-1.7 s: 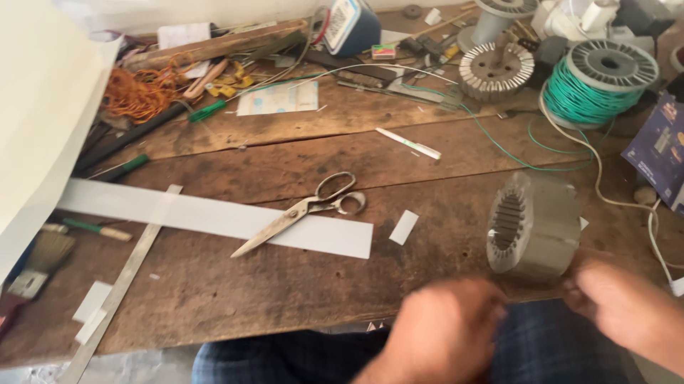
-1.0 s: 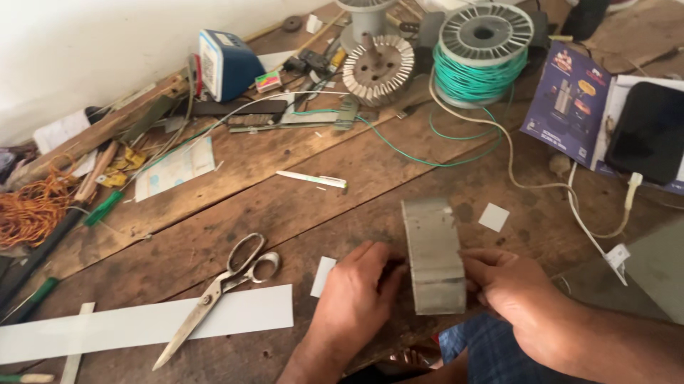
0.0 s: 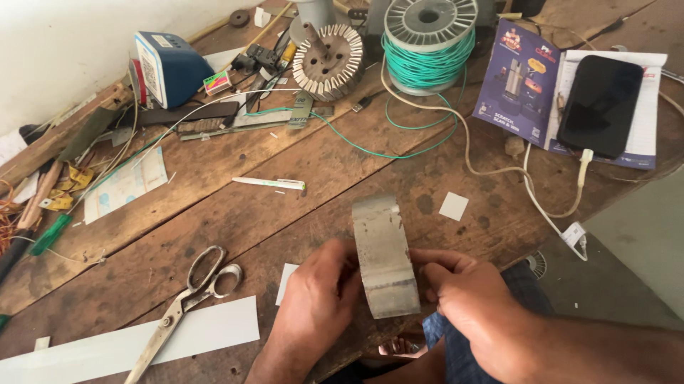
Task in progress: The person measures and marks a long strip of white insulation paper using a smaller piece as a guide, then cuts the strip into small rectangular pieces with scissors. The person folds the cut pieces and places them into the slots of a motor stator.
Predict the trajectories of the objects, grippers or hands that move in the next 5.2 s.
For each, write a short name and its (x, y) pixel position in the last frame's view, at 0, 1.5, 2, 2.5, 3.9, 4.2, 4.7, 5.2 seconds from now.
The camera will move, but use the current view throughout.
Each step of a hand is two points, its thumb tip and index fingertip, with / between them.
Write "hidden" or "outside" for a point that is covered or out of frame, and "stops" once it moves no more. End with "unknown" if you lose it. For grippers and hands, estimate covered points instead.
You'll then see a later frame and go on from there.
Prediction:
grey metal motor stator: (385, 256) (429, 221) (416, 220) (447, 175) (406, 203) stops
long white insulation paper strip: (120, 351) (120, 351) (120, 351) (120, 351) (120, 351) (109, 358) (82, 378) (82, 378)
small folded white paper piece: hidden (312, 287) (302, 312) (293, 314) (291, 234) stops
small flat white paper piece: (286, 284) (286, 284) (286, 284) (286, 284) (286, 284) (286, 284) (324, 325) (366, 322)
left hand: (359, 275)/(352, 260) (288, 309)/(277, 304) (285, 334)/(274, 313) (275, 340)/(261, 322) (245, 343)/(222, 319) (296, 363)/(249, 328) (333, 380)/(309, 346) outside/(275, 360)
right hand: (416, 261)/(403, 262) (471, 235)/(461, 232) (448, 173)/(428, 172) (432, 97)/(424, 113) (357, 245)/(357, 253) (353, 286)/(359, 303) (395, 343)/(391, 358) (365, 332)/(361, 338)

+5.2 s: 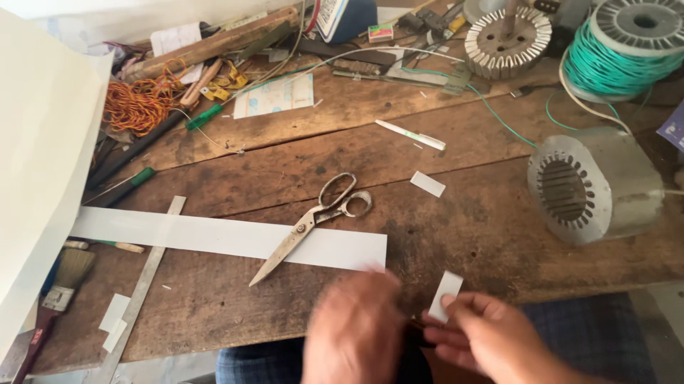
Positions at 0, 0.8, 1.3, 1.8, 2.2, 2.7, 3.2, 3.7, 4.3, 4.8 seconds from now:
long white insulation paper strip: (230, 237) (287, 268) (292, 266) (286, 257) stops
small flat white paper piece: (446, 295) (455, 293) (462, 285) (450, 268) stops
left hand: (397, 314)/(388, 286) (429, 304)/(429, 277) (450, 302)/(447, 261) (444, 291)/(439, 246) stops
right hand: (447, 302)/(438, 307) (465, 302)/(461, 327) (488, 290)/(478, 323) (484, 290)/(469, 326) (483, 298)/(470, 331) (483, 298)/(467, 334) (484, 296)/(468, 336) (486, 297)/(470, 335) (481, 304)/(490, 346) (451, 264)/(476, 286)

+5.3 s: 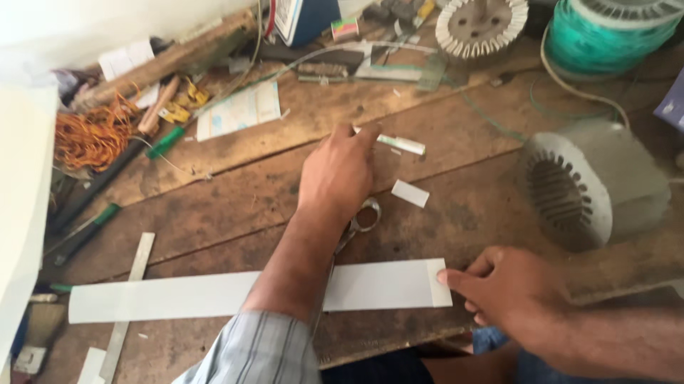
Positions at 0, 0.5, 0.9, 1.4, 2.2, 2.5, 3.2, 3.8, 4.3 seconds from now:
long white insulation paper strip: (244, 292) (264, 293) (261, 294) (261, 294) (260, 294) (260, 293) (257, 279) (256, 272) (277, 275)
large metal scissors: (344, 237) (344, 237) (344, 237) (344, 237) (344, 237) (344, 237) (344, 237) (318, 251) outside
white and green pen: (391, 141) (372, 282) (400, 299) (411, 345) (415, 345) (405, 321) (397, 327) (399, 207) (399, 207)
small flat white paper piece: (439, 283) (440, 284) (440, 284) (439, 284) (440, 284) (439, 284) (460, 242) stops
left hand: (366, 154)/(377, 136) (394, 263)/(382, 251) (422, 290)/(411, 274) (432, 318)/(420, 303) (431, 325)/(419, 305) (416, 305)/(420, 283) (399, 331)/(411, 293) (326, 270)/(291, 258) outside/(337, 346)
right hand: (440, 272)/(469, 288) (443, 278)/(468, 293) (443, 280)/(471, 297) (445, 280)/(471, 296) (448, 279)/(472, 295) (446, 277)/(471, 296) (447, 323)/(449, 341) (415, 308)/(412, 316) (443, 302)/(440, 317)

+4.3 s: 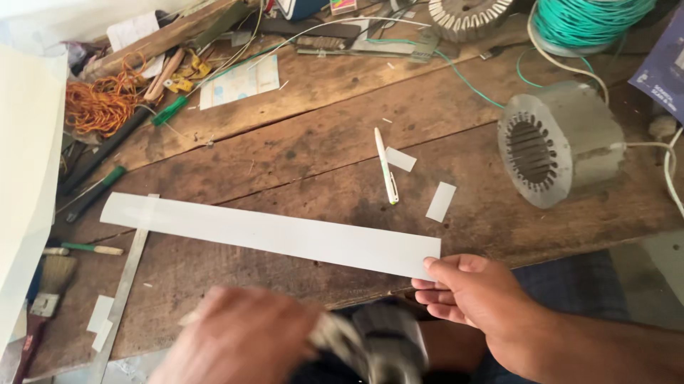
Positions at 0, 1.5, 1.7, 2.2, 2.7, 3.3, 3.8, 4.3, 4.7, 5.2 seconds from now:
long white insulation paper strip: (271, 234) (256, 251) (254, 252) (257, 253) (262, 253) (263, 254) (264, 255) (266, 255) (266, 254) (263, 261)
large metal scissors: (331, 336) outside outside outside stops
left hand: (313, 335)/(324, 294) outside outside outside outside outside outside outside outside outside
right hand: (426, 262)/(424, 278) (445, 296)/(435, 310) (448, 301)/(438, 314) (452, 307)/(441, 321) (455, 310)/(442, 323) (460, 312)/(447, 324) (456, 310)/(444, 325) (458, 311)/(447, 323) (459, 314)/(448, 322) (465, 302)/(452, 315)

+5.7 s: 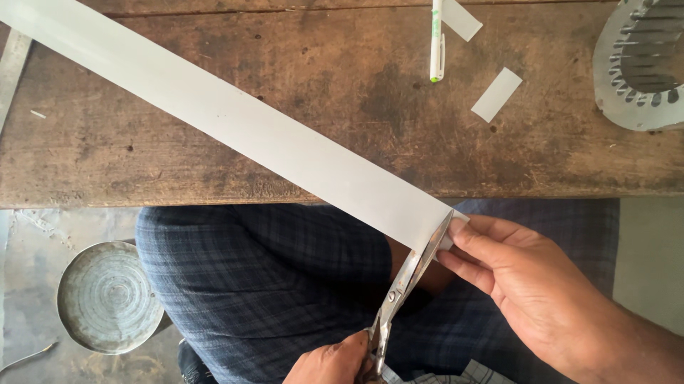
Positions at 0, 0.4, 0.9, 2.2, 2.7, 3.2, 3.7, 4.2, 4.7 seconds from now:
long white insulation paper strip: (227, 115) (226, 116) (227, 118) outside stops
large metal scissors: (394, 295) (395, 296) (395, 298) (333, 197) outside (156, 11) stops
small white paper rectangle: hidden hidden hidden (462, 227) (441, 171) (408, 155) (421, 169) (424, 176) (431, 176)
left hand: (365, 348)/(366, 337) (367, 349)/(361, 342) (369, 342)/(364, 337) (313, 268)/(308, 195) (279, 49)/(250, 27) (197, 94)/(192, 71) (392, 163)/(390, 161) (391, 165)/(397, 169) (400, 165)/(401, 170)
right hand: (462, 227)/(439, 235) (464, 229)/(441, 240) (466, 230)/(443, 240) (463, 210)/(447, 221) (439, 169)/(425, 171) (420, 149)/(408, 155) (415, 165)/(403, 166) (413, 170)/(403, 173) (410, 170)/(405, 174)

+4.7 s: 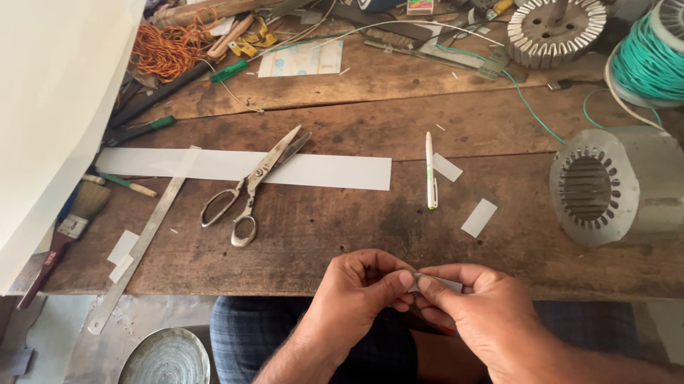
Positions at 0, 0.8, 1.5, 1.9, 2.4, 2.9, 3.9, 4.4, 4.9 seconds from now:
small white paper rectangle: (437, 283) (437, 286) (439, 275) (439, 272) (442, 267) (442, 264) (421, 270) (413, 274) (429, 283)
left hand: (410, 275)/(412, 278) (411, 275)/(411, 276) (409, 269)/(408, 272) (409, 266)/(406, 268) (412, 269)/(414, 272) (408, 269)/(412, 270) (394, 264)/(394, 268) (404, 269)/(401, 270) (406, 278)/(408, 279)
right hand: (422, 277)/(420, 280) (423, 278)/(419, 282) (429, 271)/(423, 274) (431, 269)/(423, 271) (437, 266)/(427, 268) (436, 262)/(426, 264) (420, 265)/(416, 274) (419, 273)/(411, 280) (420, 277)/(415, 279)

